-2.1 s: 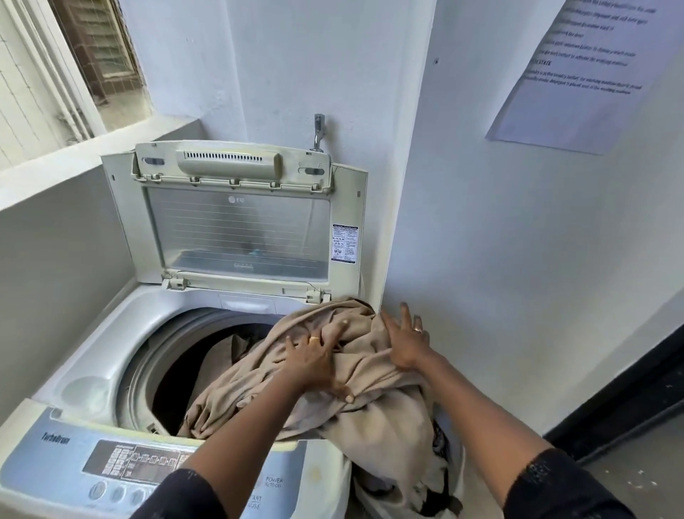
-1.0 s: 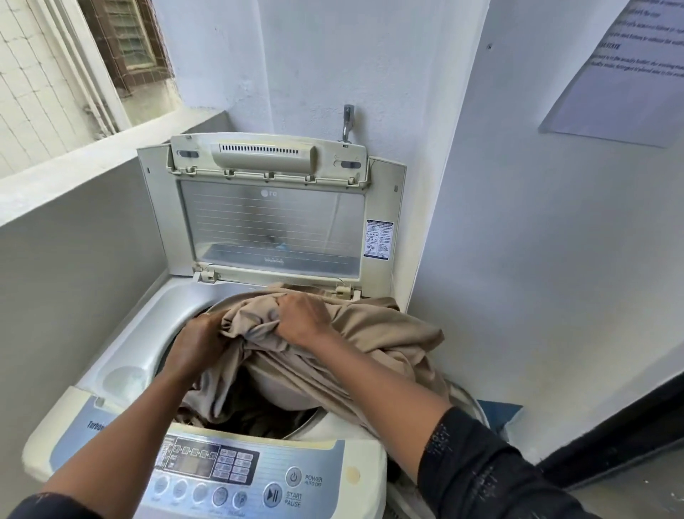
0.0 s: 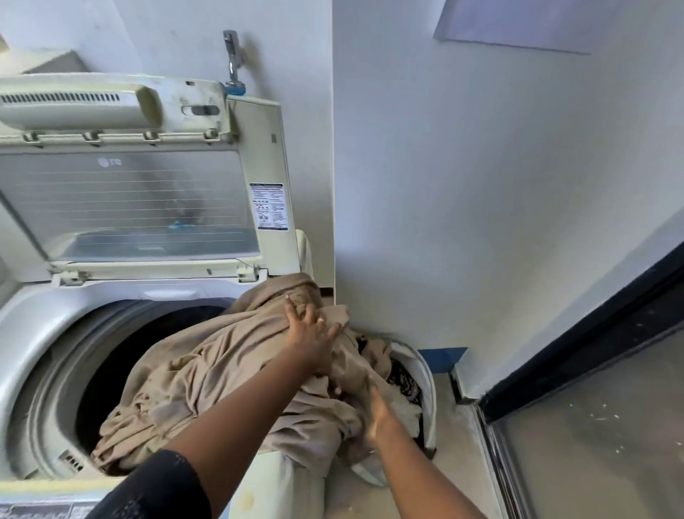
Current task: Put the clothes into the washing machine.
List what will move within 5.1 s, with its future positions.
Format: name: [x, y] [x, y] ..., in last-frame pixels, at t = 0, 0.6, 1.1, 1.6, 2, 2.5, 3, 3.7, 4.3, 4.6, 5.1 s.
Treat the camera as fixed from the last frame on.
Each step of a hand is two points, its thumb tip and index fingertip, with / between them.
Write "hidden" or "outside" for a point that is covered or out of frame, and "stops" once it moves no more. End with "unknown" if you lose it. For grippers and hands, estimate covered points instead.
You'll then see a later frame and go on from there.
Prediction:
large beige sheet: [256, 369] [280, 364] [189, 310] [212, 355] [208, 350] [210, 353] [194, 355] [250, 370] [231, 373] [250, 360] [181, 330]
left hand: [342, 360]/[340, 317] [275, 327]/[285, 304] outside [185, 329]/[188, 302] [313, 366]/[314, 305] [269, 317]/[274, 308] [18, 383]/[17, 370] [255, 321]/[259, 312] [324, 367]/[321, 341] [338, 334]/[337, 333] [125, 318]/[118, 308]
right hand: [369, 370]/[337, 390] [321, 304]/[316, 307] [64, 328]/[75, 313] [202, 342]/[204, 344] [329, 347]/[331, 318] [304, 358]/[308, 355] [188, 384]/[177, 334] [307, 335]/[308, 336] [326, 414]/[363, 363] [319, 373]/[364, 359] [279, 274]/[274, 259]

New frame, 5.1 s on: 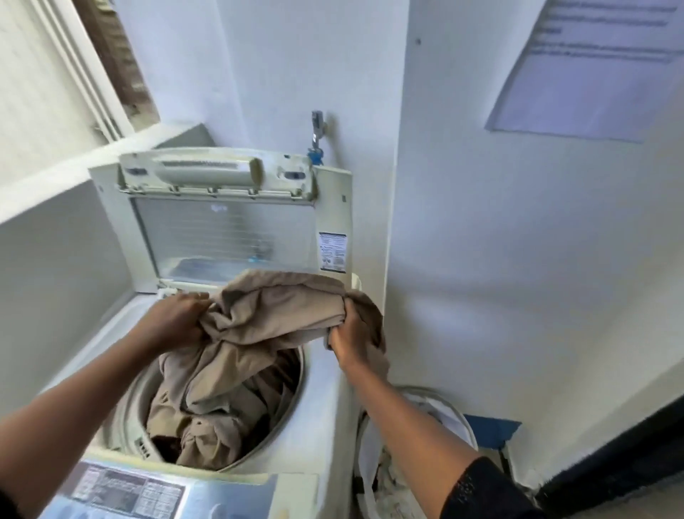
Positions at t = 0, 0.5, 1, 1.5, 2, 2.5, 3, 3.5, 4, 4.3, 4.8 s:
large beige sheet: [240, 348] [250, 374] [256, 398] [230, 399] [242, 393] [237, 397] [223, 390] stops
white garment: [398, 494] [398, 494] [398, 494] [398, 494] [398, 494] [398, 494] [398, 494] [398, 494] [398, 494] [398, 494] [412, 460]
left hand: [206, 328]/[202, 320] [174, 406]/[167, 399] [232, 359]/[235, 330] [181, 384]/[191, 359] [242, 402]/[219, 388] [224, 360]/[231, 351] [305, 342]/[295, 316] [412, 381]/[394, 354] [413, 500]/[401, 477] [408, 475]/[392, 454] [428, 498]/[403, 459]
right hand: [331, 309]/[327, 295] [199, 397]/[190, 366] [258, 352]/[253, 345] [247, 348]/[248, 344] [261, 404]/[272, 388] [261, 364]/[269, 344] [318, 385]/[321, 361] [457, 400]/[450, 370] [451, 472]/[445, 460] [426, 474]/[426, 471] [419, 456]/[421, 458]

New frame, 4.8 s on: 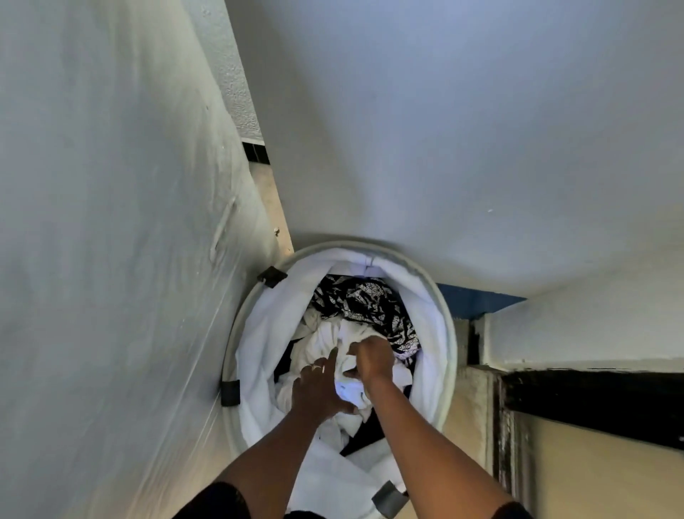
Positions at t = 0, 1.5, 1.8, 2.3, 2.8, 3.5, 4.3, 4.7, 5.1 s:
white garment: [337, 364] hidden hidden hidden hidden outside outside stops

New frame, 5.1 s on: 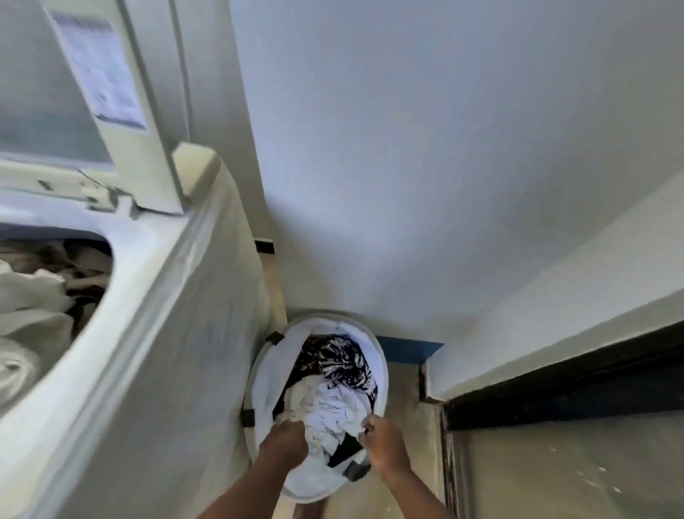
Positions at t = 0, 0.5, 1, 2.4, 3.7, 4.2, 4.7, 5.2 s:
white garment: [326, 412] [324, 407] [318, 405] [298, 317] hidden hidden outside [27, 365]
left hand: [299, 432]/[300, 438] [311, 419]/[311, 394] [313, 433]/[308, 424] [43, 89]/[86, 53] unknown
right hand: [363, 438]/[358, 433] [338, 415]/[337, 402] [334, 401]/[339, 400] unknown

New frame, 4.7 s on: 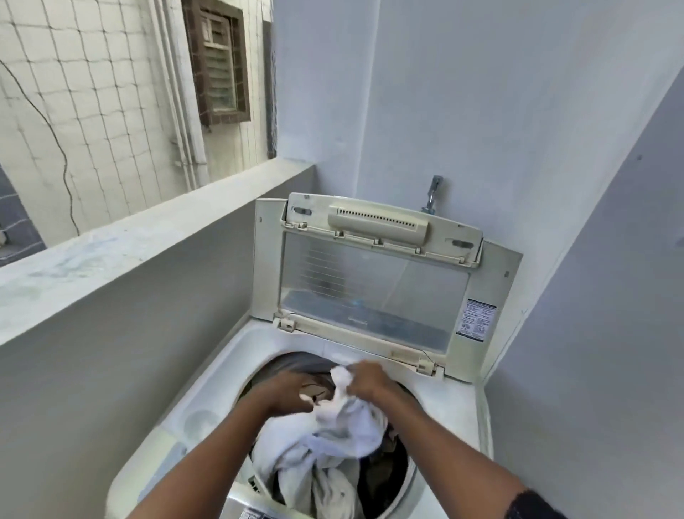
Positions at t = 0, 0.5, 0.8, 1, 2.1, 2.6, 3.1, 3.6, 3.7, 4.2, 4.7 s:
white garment: [315, 439] [323, 471] [332, 507] outside [275, 490] stops
black and white leaf-print garment: outside outside outside outside outside outside outside outside outside [625, 455] outside
right hand: [348, 385]/[352, 377] outside/[345, 500] unknown

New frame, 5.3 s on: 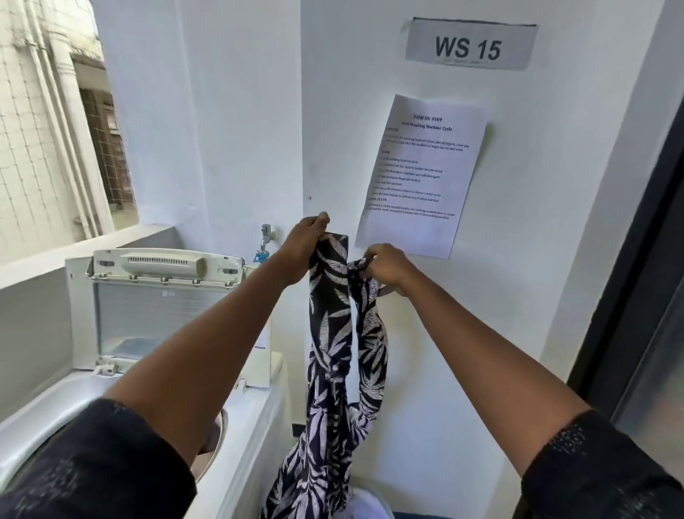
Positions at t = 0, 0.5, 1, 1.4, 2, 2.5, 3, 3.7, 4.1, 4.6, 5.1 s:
black and white leaf-print garment: [333, 385] [332, 373] [297, 330] [210, 330] [159, 438] [184, 453] [185, 455] [160, 448] [140, 463] [150, 463] [150, 463]
left hand: [327, 212]/[336, 223] [366, 253]/[343, 242] [305, 215]/[300, 216] [155, 263]/[147, 234] [115, 406]/[124, 396] [263, 451]/[277, 405] [249, 418]/[259, 416] [119, 409]/[129, 396] [146, 460]/[153, 426] [254, 419]/[252, 388] [323, 505]/[320, 475]
right hand: [366, 272]/[362, 265] [336, 211]/[349, 199] [307, 352]/[325, 317] [221, 301]/[228, 296] [133, 379]/[139, 367] [280, 453]/[298, 432] [257, 466]/[278, 435] [165, 410]/[163, 390] [180, 451]/[184, 456] [261, 419]/[256, 406] [346, 489]/[357, 498]

